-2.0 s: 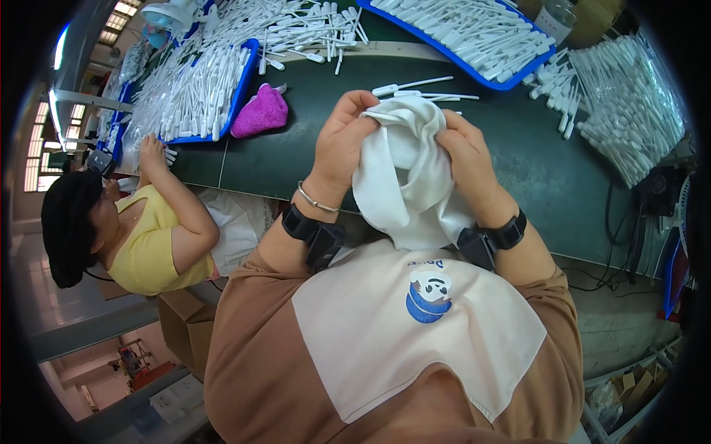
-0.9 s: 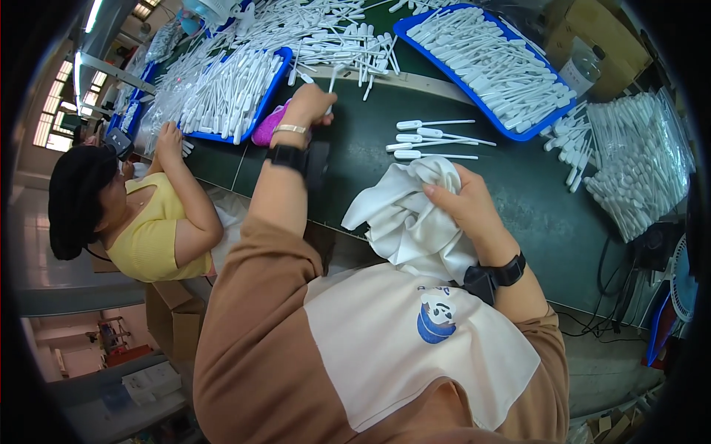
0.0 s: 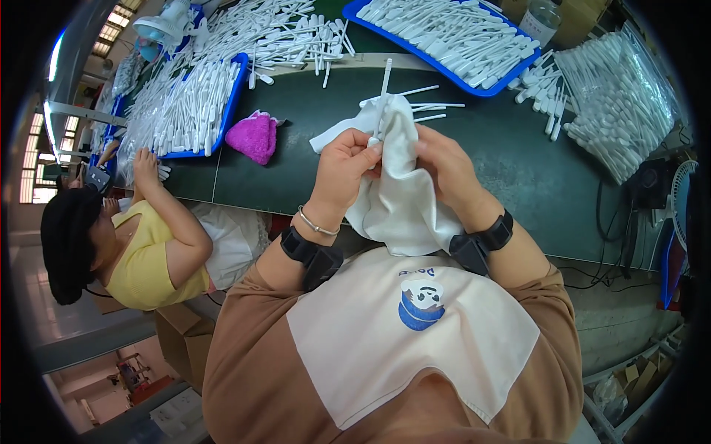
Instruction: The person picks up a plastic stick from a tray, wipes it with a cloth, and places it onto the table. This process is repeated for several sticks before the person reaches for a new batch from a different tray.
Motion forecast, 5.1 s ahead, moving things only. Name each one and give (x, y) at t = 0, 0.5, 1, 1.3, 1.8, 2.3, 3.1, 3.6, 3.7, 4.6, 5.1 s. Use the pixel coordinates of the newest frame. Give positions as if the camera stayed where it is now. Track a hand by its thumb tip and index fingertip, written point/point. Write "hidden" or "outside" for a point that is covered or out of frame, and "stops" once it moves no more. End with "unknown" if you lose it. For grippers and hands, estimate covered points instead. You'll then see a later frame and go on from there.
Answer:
white cloth: (394, 178) (400, 167) (401, 174) (399, 173) (390, 200) (387, 193) (412, 201) (376, 204) (376, 206) (384, 191) (401, 175)
white plastic stick: (381, 104) (396, 163) (407, 160) (399, 160) (382, 137) (359, 129) (423, 155) (400, 73) (401, 82) (381, 93) (381, 93)
white plastic stick: hidden hidden hidden hidden hidden hidden hidden hidden hidden (294, 73) (343, 113)
left hand: (377, 147)/(378, 147) (389, 180)/(387, 170) (379, 180)/(389, 200) (367, 178)/(378, 202) (379, 137)/(385, 138) (355, 117)/(360, 124) (424, 153)/(418, 146) (403, 78)/(391, 75) (398, 87)/(387, 84) (300, 63)/(291, 65) (357, 154)/(356, 153)
right hand: (416, 138)/(398, 124) (410, 142)/(400, 131) (410, 158)/(394, 148) (411, 151)/(394, 142) (386, 166)/(378, 157) (399, 157)/(383, 148) (427, 123)/(398, 131) (385, 158)/(376, 159) (389, 159)/(378, 162) (409, 136)/(387, 141) (436, 122)/(413, 120)

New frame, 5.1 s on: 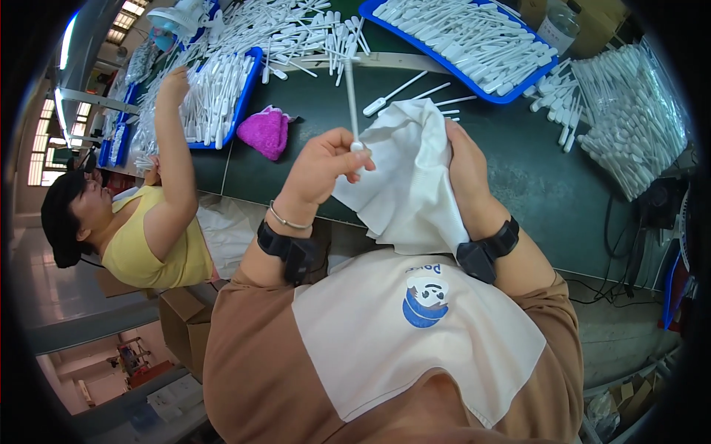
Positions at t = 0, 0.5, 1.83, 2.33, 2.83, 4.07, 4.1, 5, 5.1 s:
white cloth: (409, 178) (405, 193) (397, 209) (400, 219) (412, 224) (395, 204) (396, 203) (403, 202) (404, 199)
white plastic stick: (353, 111) (426, 132) (368, 130) (388, 132) (416, 160) (436, 107) stops
white plastic stick: hidden hidden hidden hidden hidden (319, 76) (318, 78) (426, 150) (408, 174)
left hand: (366, 154)/(365, 153) (412, 165)/(407, 162) (363, 119)/(371, 119) (389, 127)/(390, 134) (416, 165)/(411, 161) (333, 89)/(324, 84) (329, 97)/(321, 92) (399, 180)/(399, 174) (388, 183)/(390, 182)
right hand: (447, 126)/(424, 123) (406, 156)/(396, 139) (397, 165)/(388, 157) (400, 162)/(397, 140) (413, 146)/(394, 153) (393, 170)/(383, 164) (392, 170)/(383, 164) (417, 147)/(407, 130) (416, 147)/(406, 132)

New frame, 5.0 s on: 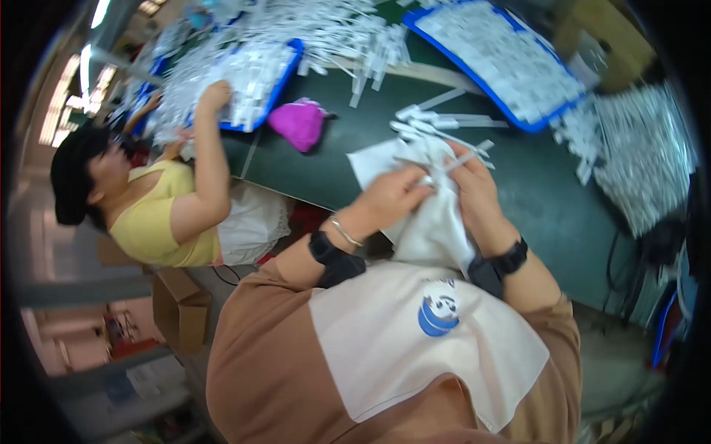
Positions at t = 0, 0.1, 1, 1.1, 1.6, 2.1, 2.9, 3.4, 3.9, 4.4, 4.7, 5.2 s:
white cloth: (428, 211) (429, 208) (423, 196) (434, 184) (435, 187) (440, 212) (448, 214) (439, 224) (436, 224) (437, 229) (440, 225) (433, 229)
white plastic stick: (455, 164) (435, 185) (442, 155) (438, 153) (423, 148) (404, 142) (457, 175) (459, 156) (409, 142) (431, 142) (404, 140) (462, 116)
left hand: (427, 189)/(427, 183) (416, 191)/(417, 190) (428, 194)/(429, 182) (430, 206)/(434, 196) (417, 197)/(433, 198) (386, 179)/(407, 190) (424, 195)/(428, 213) (423, 172)/(430, 187) (413, 141)/(419, 144) (439, 144)/(434, 150) (412, 133)/(410, 139) (469, 128)/(459, 118)
right hand: (448, 160)/(440, 143) (447, 160)/(439, 145) (435, 171)/(426, 157) (457, 153)/(447, 142) (456, 159)/(440, 145) (451, 168)/(441, 141) (464, 154)/(456, 150) (436, 177)/(433, 167) (425, 184)/(421, 168) (430, 177)/(434, 154) (435, 176)/(426, 162) (427, 172)/(423, 177)

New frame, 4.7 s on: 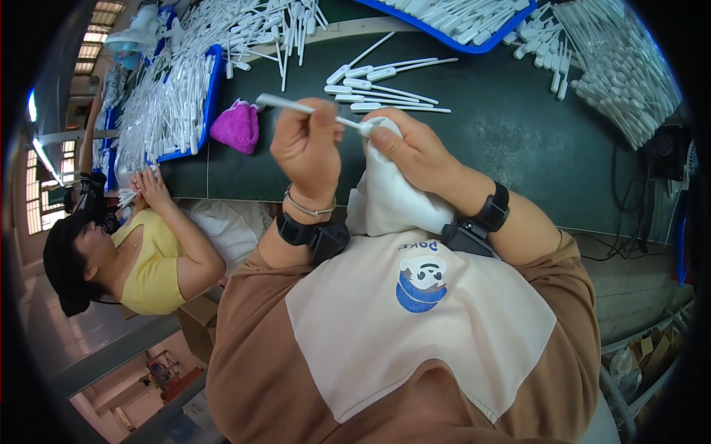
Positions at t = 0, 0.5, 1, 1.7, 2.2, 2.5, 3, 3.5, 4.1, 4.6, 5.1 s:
white cloth: (396, 189) (399, 190) (402, 193) (404, 190) (403, 185) (401, 183) (400, 168) (405, 166) (408, 167) (392, 176) (389, 180)
white plastic stick: (320, 114) (392, 60) hidden hidden hidden hidden hidden hidden hidden hidden hidden
white plastic stick: hidden hidden hidden hidden hidden (285, 77) (315, 84) (355, 117) (376, 127) (351, 89) (394, 106)
left hand: (325, 103)/(327, 110) (405, 70)/(390, 64) (387, 96)/(384, 58) (326, 46)/(325, 30) (277, 49)/(292, 42) (277, 68)/(285, 63) (308, 92)/(321, 92) (350, 135)/(372, 140) (365, 152)/(384, 154) (368, 130)/(381, 126) (374, 142)/(378, 137)
right hand: (372, 138)/(361, 125) (372, 133)/(372, 139) (370, 148)/(372, 142) (379, 146)/(381, 139) (377, 137)/(378, 134) (381, 122)/(377, 120) (416, 84)/(404, 81) (416, 82)/(398, 84) (432, 78)/(406, 79) (408, 94)/(380, 85) (376, 134)/(362, 119)

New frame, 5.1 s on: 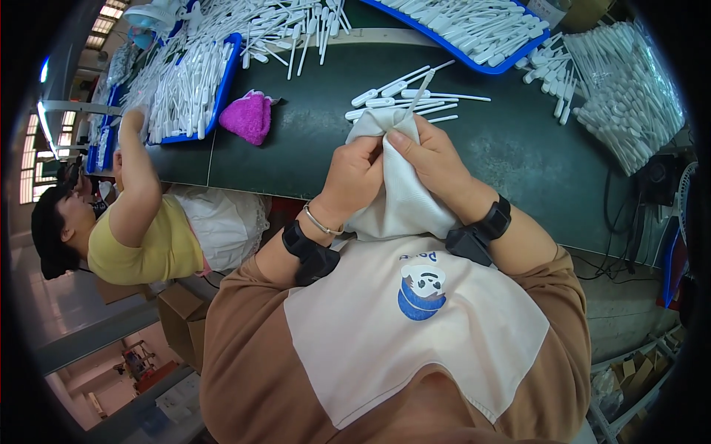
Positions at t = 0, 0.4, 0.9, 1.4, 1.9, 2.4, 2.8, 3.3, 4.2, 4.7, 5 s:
white cloth: (398, 183) (395, 186) (412, 167) (403, 164) (394, 182) (395, 190) (393, 192) (398, 197) stops
white plastic stick: (408, 114) (395, 111) (410, 136) (388, 131) (416, 99) (359, 106) (362, 103) (346, 93) (370, 89) (392, 68) (394, 78)
left hand: (385, 146)/(389, 142) (384, 152)/(388, 149) (395, 177)/(401, 182) (352, 165)/(355, 169) (362, 156)/(363, 159) (341, 96)/(359, 102) (356, 97)/(360, 102) (345, 91)/(342, 98) (345, 66)/(350, 80) (409, 63)/(397, 59) (385, 54)/(380, 50)
right hand: (391, 138)/(377, 122) (384, 140)/(371, 132) (432, 99)/(418, 93) (437, 92)/(418, 89) (401, 125)/(385, 124) (389, 140)/(369, 141) (385, 143)/(373, 133) (384, 145)/(368, 134) (376, 171)/(366, 163) (371, 160)/(370, 163) (378, 157)/(374, 156)

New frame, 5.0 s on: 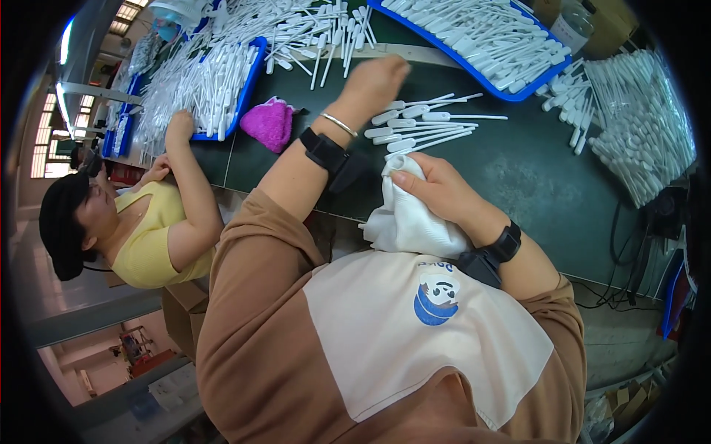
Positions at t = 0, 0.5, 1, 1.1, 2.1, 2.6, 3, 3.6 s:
white cloth: (411, 216) (407, 216) (411, 198) (408, 199) (422, 193) (412, 208) (422, 207) (412, 214)
white plastic stick: hidden (329, 37) (409, 123) (418, 129) (408, 139) (422, 141) (419, 167) (409, 139)
left hand: (408, 72)/(403, 68) (327, 34)/(323, 30) (360, 142)/(358, 129) (376, 152)/(373, 141) (401, 175)/(399, 180) (404, 178)/(399, 171) (407, 187)/(410, 194) (397, 171)/(406, 189)
right hand: (394, 178)/(391, 176) (392, 176)/(387, 173) (435, 129)/(413, 127) (437, 129)/(414, 126) (460, 119)/(434, 114) (409, 162)/(399, 141) (438, 133)/(425, 126) (409, 160)/(392, 156)

